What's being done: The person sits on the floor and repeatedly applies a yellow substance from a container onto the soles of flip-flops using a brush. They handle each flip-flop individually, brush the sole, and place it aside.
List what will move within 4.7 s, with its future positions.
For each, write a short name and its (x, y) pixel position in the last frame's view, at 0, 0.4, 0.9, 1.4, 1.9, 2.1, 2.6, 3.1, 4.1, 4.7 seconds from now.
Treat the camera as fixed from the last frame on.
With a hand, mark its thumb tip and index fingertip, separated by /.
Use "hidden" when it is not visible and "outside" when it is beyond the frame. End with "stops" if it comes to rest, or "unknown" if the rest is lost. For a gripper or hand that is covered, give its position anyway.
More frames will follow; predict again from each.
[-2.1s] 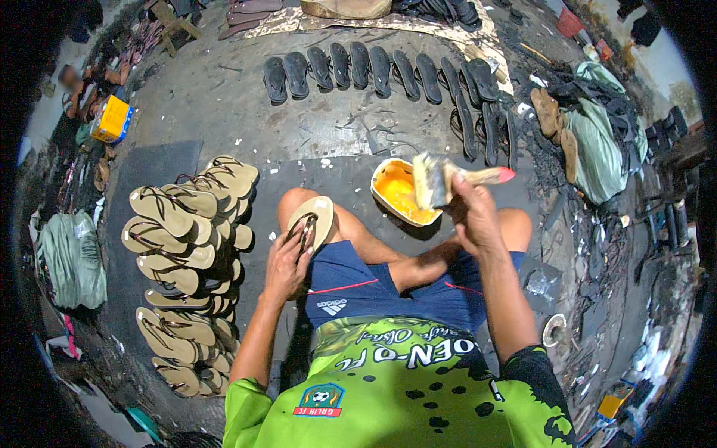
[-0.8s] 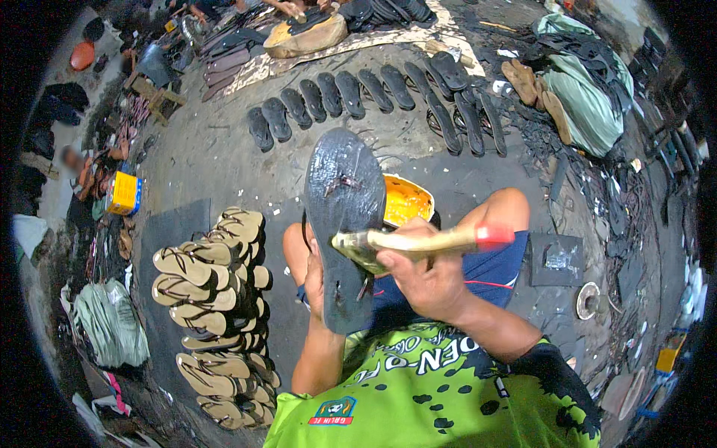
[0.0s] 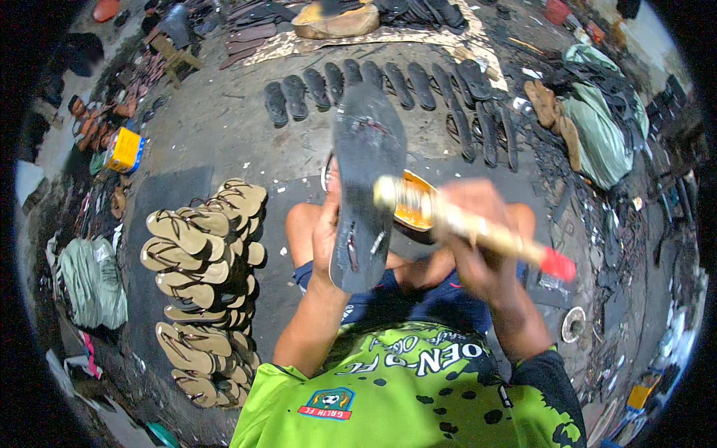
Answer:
wooden brush with red handle tip: (470, 226) (426, 280) (456, 108) (428, 267) (521, 208) (499, 191) (437, 169) (448, 186) (432, 220) (425, 218)
tan flip-flop with dark sole: (365, 185) (358, 182) (397, 213) (381, 130) (441, 124) (439, 130) stops
tan flip-flop with dark sole: hidden hidden hidden hidden hidden hidden (311, 389) (306, 388) (295, 270) (288, 258)
left hand: (330, 182)/(361, 161) (335, 179)/(352, 151) (348, 214)/(360, 184) (338, 138)/(356, 125) (427, 122)/(431, 131) (419, 128)/(419, 136) (283, 340)/(264, 340) (317, 387)/(301, 369) (304, 328)/(294, 304) (298, 255)/(295, 245)
right hand: (412, 250)/(418, 229) (397, 289)/(390, 266) (424, 132)/(427, 114) (415, 263)/(414, 242) (509, 204)/(512, 200) (483, 190)/(483, 186) (427, 178)/(433, 163) (438, 196)/(443, 194) (423, 219)/(436, 222) (416, 220)/(432, 220)

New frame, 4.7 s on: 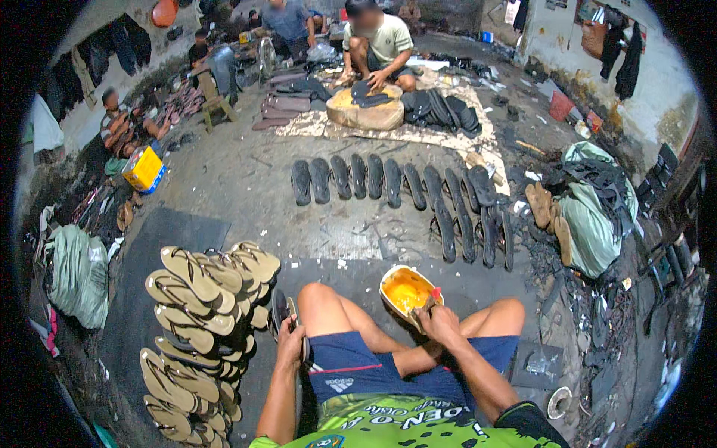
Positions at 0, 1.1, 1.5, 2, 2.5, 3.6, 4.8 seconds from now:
wooden brush with red handle tip: (426, 310) (431, 299) (433, 297) (465, 279) (503, 241) (469, 259) (397, 390)
tan flip-flop with dark sole: (296, 328) (292, 321) (253, 340) (246, 336) (312, 332) (398, 317) (386, 287)
left hand: (304, 327)/(301, 317) (274, 317)/(286, 306) (230, 337)/(243, 322) (239, 335)/(253, 320) (313, 328)/(312, 314) (358, 309)/(376, 286) (352, 262)/(386, 254)
right hand: (418, 312)/(432, 313) (424, 305)/(433, 314) (426, 298)/(429, 303) (456, 277)/(448, 280) (500, 237)/(486, 229) (443, 263)/(452, 252) (395, 385)/(382, 369)

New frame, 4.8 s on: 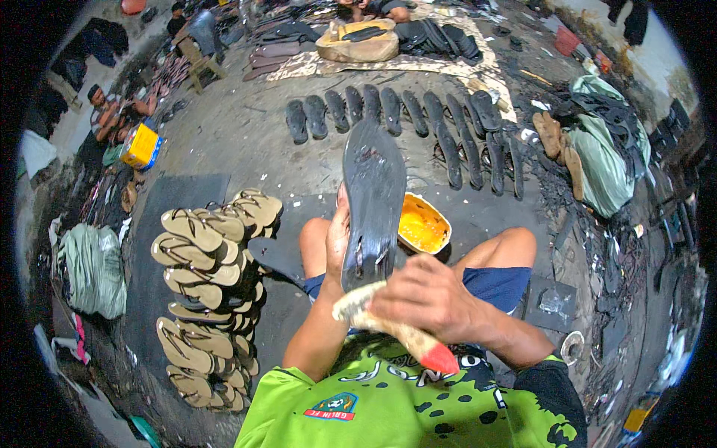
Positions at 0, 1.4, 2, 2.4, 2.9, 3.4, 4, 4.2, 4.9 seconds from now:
wooden brush with red handle tip: (394, 326) (432, 224) (490, 215) (417, 227) (439, 238) (431, 242) (460, 161) (435, 209) (457, 232)
tan flip-flop with dark sole: (371, 207) (413, 155) (424, 151) stops
tan flip-flop with dark sole: (280, 277) (280, 277) (280, 277) (280, 277) (269, 256) (323, 266) (396, 237) (395, 230) (386, 209)
left hand: (338, 187)/(373, 174) (387, 158)/(394, 150) (411, 148)/(414, 156) (313, 168)/(304, 168) (282, 273)/(269, 272) (336, 280)/(328, 259) (366, 224)/(397, 212) (363, 223)/(387, 206) (338, 209)/(380, 193)
right hand: (392, 321)/(375, 302) (425, 223)/(417, 203) (474, 219)/(475, 212) (417, 227)/(421, 223) (432, 241)/(437, 242) (424, 243)/(425, 248) (429, 169)/(430, 156) (406, 229)/(406, 216) (422, 237)/(432, 228)

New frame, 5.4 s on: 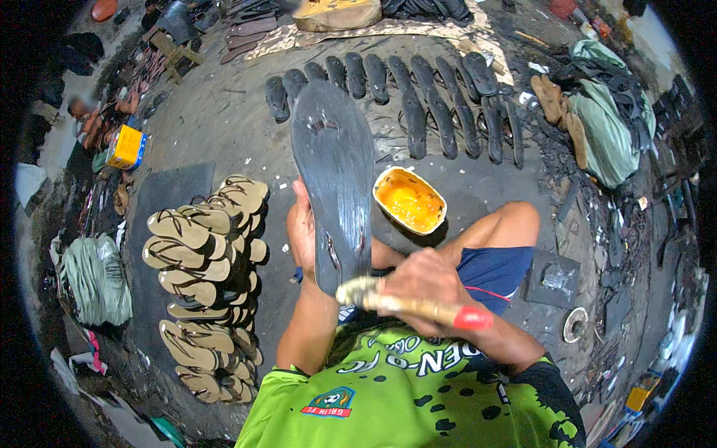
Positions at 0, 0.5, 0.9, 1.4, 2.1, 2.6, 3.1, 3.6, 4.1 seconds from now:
wooden brush with red handle tip: (412, 305) (398, 337) (419, 247) (415, 194) (474, 179) (414, 203) (446, 175) (457, 178) (446, 197)
tan flip-flop with dark sole: (335, 185) (357, 180) (369, 169) (346, 154) (374, 118) (380, 129) stops
tan flip-flop with dark sole: (187, 347) (187, 347) (187, 347) (187, 347) (187, 347) (187, 347) (183, 348) (210, 292) (304, 241)
left hand: (293, 187)/(333, 170) (320, 165)/(357, 152) (333, 161)/(347, 140) (320, 155)/(352, 140) (359, 113)/(372, 119) (263, 160)/(261, 161) (205, 338)/(190, 349) (219, 317)/(216, 319) (302, 267)/(292, 259)
right hand: (386, 305)/(381, 295) (391, 325)/(378, 310) (384, 258)/(381, 238) (391, 203)/(378, 189) (452, 184)/(455, 172) (417, 209)/(420, 194) (433, 178)/(439, 174) (443, 183)/(448, 177) (461, 198)/(455, 191)

